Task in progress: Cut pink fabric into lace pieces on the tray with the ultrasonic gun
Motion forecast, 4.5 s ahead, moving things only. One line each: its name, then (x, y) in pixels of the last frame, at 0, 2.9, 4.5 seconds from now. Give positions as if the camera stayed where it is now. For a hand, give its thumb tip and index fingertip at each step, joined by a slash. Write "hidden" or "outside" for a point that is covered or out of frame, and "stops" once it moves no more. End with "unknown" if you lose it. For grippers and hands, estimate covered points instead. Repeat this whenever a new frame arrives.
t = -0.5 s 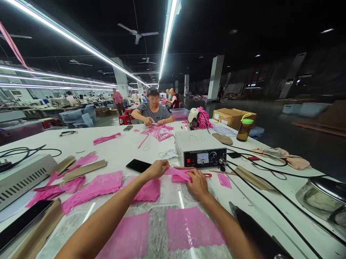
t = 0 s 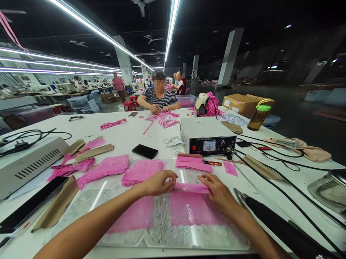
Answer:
black smartphone: (145, 151) (153, 146) (151, 148)
sheer pink fabric piece: (194, 209) hidden (203, 207)
left hand: (175, 180)/(175, 185) (156, 148)/(153, 145) (193, 213)/(198, 215)

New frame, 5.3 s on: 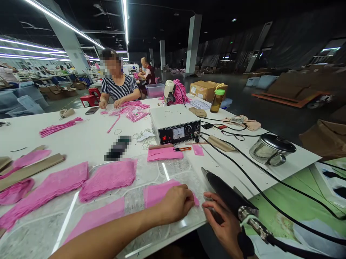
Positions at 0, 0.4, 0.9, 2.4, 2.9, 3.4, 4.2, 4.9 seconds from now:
sheer pink fabric piece: (165, 194) (164, 194) (164, 194) (124, 215) (97, 235) (85, 245) (86, 246) (94, 238)
pink fabric panel: hidden hidden hidden (170, 202) (170, 202) (170, 202) (170, 202) (162, 203)
left hand: (189, 203)/(192, 208) (188, 200)/(189, 207) (191, 204)/(193, 207) (111, 204)/(108, 210) (71, 227)/(72, 232) outside outside outside
right hand: (206, 208)/(204, 207) (198, 203)/(196, 204) (197, 201)/(195, 204) unknown

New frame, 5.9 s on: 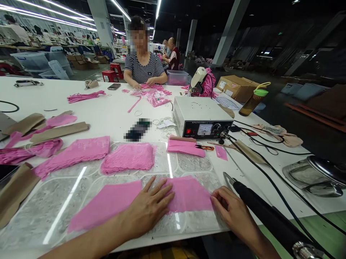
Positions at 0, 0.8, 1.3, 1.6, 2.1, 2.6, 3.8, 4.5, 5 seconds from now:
left hand: (167, 206)/(175, 195) (170, 213)/(173, 197) (167, 221)/(171, 203) (167, 225)/(171, 204) (164, 217)/(169, 198) (160, 208)/(163, 191) (164, 206)/(173, 191) (184, 209)/(196, 196) (200, 206)/(211, 200)
right hand: (213, 195)/(215, 203) (196, 177)/(197, 181) (195, 177)/(196, 182) (193, 176)/(194, 180) (184, 188)/(179, 192) (169, 208)/(166, 214) (218, 203)/(211, 197) (219, 203)/(215, 197) (244, 204)/(268, 195)

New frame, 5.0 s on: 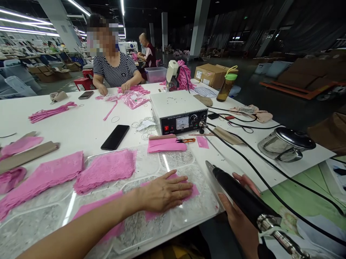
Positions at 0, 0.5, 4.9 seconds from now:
black ultrasonic cutting gun: (243, 199) (266, 183) (138, 237)
left hand: (182, 204)/(194, 194) (182, 205)/(193, 197) (99, 239)/(115, 234)
right hand: (221, 192)/(241, 177) (255, 176)/(256, 169) (145, 230)/(143, 214)

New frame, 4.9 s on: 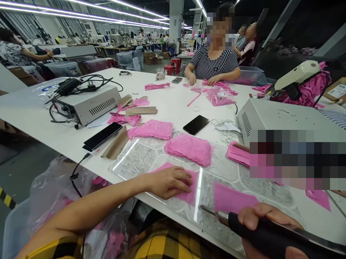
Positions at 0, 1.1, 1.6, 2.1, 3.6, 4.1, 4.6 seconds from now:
black ultrasonic cutting gun: (273, 236) (258, 224) (253, 220) (254, 220) (246, 218) (202, 200) (161, 182)
left hand: (184, 191)/(190, 196) (182, 213)/(192, 202) (183, 216)/(192, 201) (183, 220)/(195, 200) (174, 208)/(185, 193) (139, 181)/(153, 183) (142, 182)/(154, 181)
right hand: (288, 239)/(266, 216) (272, 224)/(253, 206) (270, 224)/(250, 205) (268, 222)/(250, 205) (277, 223)/(254, 210) unknown

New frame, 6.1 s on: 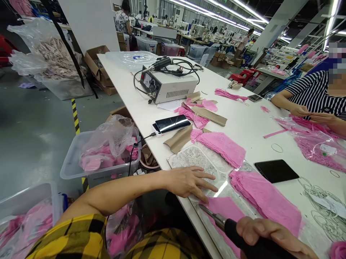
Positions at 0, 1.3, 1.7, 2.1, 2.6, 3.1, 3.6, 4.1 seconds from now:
black ultrasonic cutting gun: hidden hidden (270, 247) (286, 243) (281, 237) outside outside outside
left hand: (195, 192)/(205, 202) (194, 192)/(204, 203) (192, 188)/(203, 201) (190, 186)/(199, 201) (191, 188)/(200, 200) (193, 189)/(205, 200) (216, 205)/(223, 210) (214, 204)/(223, 211)

